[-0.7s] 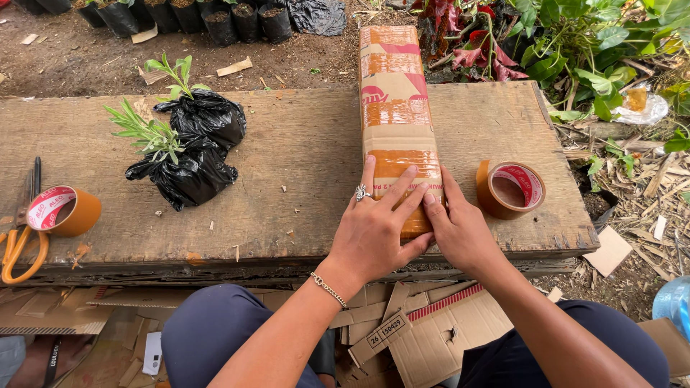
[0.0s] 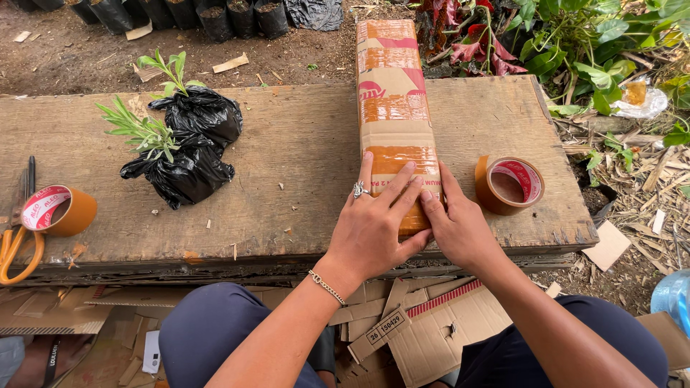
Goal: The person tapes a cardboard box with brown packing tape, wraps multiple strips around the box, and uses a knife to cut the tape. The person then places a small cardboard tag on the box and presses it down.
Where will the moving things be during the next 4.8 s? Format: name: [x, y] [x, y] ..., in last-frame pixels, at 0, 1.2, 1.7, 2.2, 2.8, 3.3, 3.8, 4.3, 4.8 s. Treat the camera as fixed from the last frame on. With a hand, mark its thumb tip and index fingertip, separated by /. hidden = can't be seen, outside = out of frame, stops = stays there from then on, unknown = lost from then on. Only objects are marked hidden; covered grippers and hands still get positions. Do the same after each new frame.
left hand: [426, 236]/[418, 181] [426, 236]/[418, 181] [425, 235]/[418, 181] [425, 235]/[417, 180] [425, 234]/[417, 182] [426, 238]/[418, 180] [423, 235]/[392, 157] [355, 173]/[353, 172] [292, 206]/[303, 211]
right hand: [427, 193]/[440, 160] [425, 193]/[440, 160] [426, 192]/[443, 161] [426, 193]/[441, 161] [425, 192]/[442, 161] [424, 191]/[441, 159] [435, 185]/[442, 165] [408, 172]/[431, 152] [400, 170]/[420, 150]

